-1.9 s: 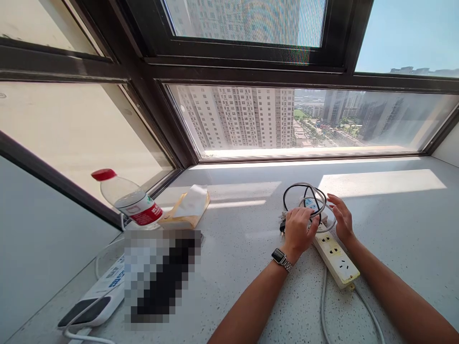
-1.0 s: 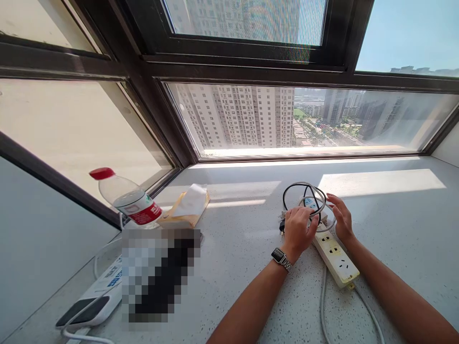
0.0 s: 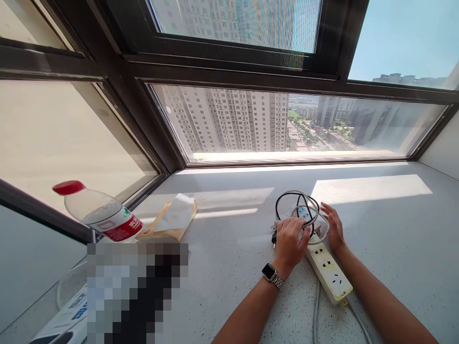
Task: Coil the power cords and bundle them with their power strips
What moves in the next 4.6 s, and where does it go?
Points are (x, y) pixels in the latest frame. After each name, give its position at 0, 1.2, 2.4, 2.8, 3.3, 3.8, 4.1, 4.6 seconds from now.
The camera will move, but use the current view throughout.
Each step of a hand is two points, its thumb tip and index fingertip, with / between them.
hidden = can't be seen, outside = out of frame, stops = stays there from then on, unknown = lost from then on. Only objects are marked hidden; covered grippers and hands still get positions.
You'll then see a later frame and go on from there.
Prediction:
cream power strip with black cord: (328, 269) (328, 269) (334, 252) (378, 226) (381, 222) (296, 196) (265, 189) (258, 186)
white power strip with grey cord: (303, 215) (303, 215) (314, 203) (359, 192) (361, 192) (278, 185) (244, 183) (233, 183)
left hand: (307, 226)/(308, 223) (306, 226)/(306, 221) (275, 214)/(278, 210) (278, 222)/(278, 229) (278, 224)/(278, 229) (279, 224)/(280, 229) (260, 217)/(262, 216) (244, 204)/(236, 195)
right hand: (329, 213)/(321, 204) (323, 219)/(320, 203) (312, 226)/(308, 209) (356, 207)/(356, 196) (358, 205)/(370, 192) (288, 200)/(284, 182) (259, 199)/(257, 178) (274, 189)/(277, 185)

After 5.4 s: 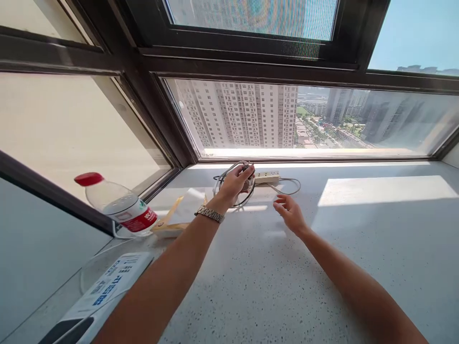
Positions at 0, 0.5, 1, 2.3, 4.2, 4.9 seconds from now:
left hand: (254, 163)/(251, 170) (238, 171)/(237, 172) (236, 180)/(232, 191) (252, 174)/(244, 185) unknown
right hand: (274, 202)/(276, 196) (269, 193)/(271, 189) (275, 198)/(277, 191) (261, 178)/(262, 181) (326, 185)/(328, 166) (299, 201)/(301, 202)

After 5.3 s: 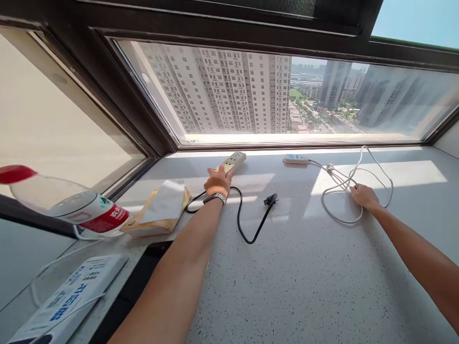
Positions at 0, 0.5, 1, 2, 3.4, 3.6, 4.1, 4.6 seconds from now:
cream power strip with black cord: (230, 165) (224, 167) (224, 167) (218, 167) stops
white power strip with grey cord: (296, 160) (325, 161) (317, 174) (314, 182) (311, 204) (307, 204) stops
left hand: (232, 171)/(225, 167) (282, 251)/(289, 229) (257, 178)/(257, 174) (293, 280)/(297, 255) (291, 238)/(304, 216) (285, 221)/(291, 207) (310, 216)/(299, 234) (321, 220)/(337, 246)
right hand: (350, 188)/(351, 195) (360, 199)/(369, 212) (287, 220)/(294, 232) (302, 269)/(327, 274) (387, 301)/(380, 295) (354, 330)/(344, 296) (324, 206)/(314, 192) (345, 236)/(331, 248)

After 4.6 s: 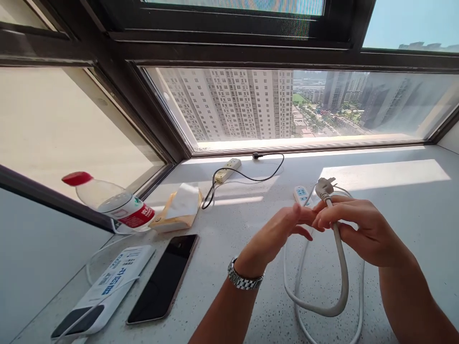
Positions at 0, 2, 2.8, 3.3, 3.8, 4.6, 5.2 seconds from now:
right hand: (334, 222)/(322, 231) (321, 240)/(345, 249) (391, 181)/(352, 173) (296, 247)/(300, 243) (312, 217)/(334, 237) (373, 202)/(345, 210) (337, 222)/(354, 234)

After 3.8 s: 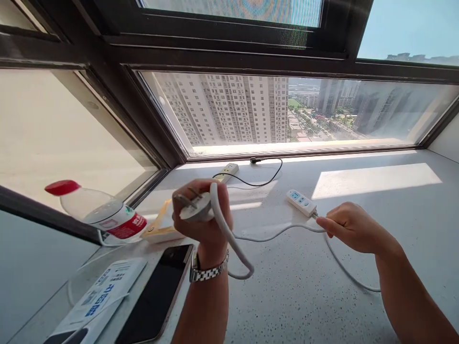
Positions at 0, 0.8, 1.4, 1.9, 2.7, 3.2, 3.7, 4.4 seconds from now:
white power strip with grey cord: (301, 203) (304, 197) (302, 198) (299, 198) (291, 196) (288, 195) stops
right hand: (315, 224)/(338, 244) (379, 209)/(351, 217) (342, 229)/(358, 241) unknown

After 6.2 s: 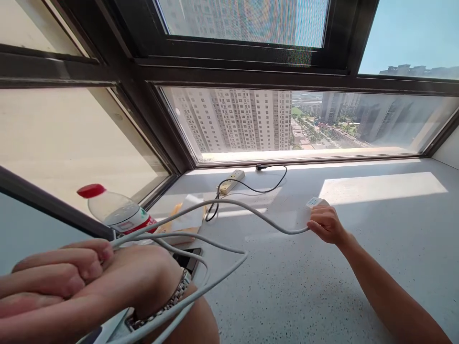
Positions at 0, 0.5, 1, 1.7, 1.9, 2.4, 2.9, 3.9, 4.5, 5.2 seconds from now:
white power strip with grey cord: (318, 205) (366, 236) (312, 248) (331, 248) (331, 252) (352, 235) (370, 219) (389, 206) (396, 211) (389, 196)
right hand: (307, 224)/(319, 232) (301, 250)/(326, 252) (335, 234)/(322, 255) (363, 197)/(353, 211) (364, 189)/(347, 195) (353, 248)/(327, 214) (358, 223)/(354, 211) (385, 219)/(370, 209) (380, 221)/(371, 205) (372, 208)/(373, 198)

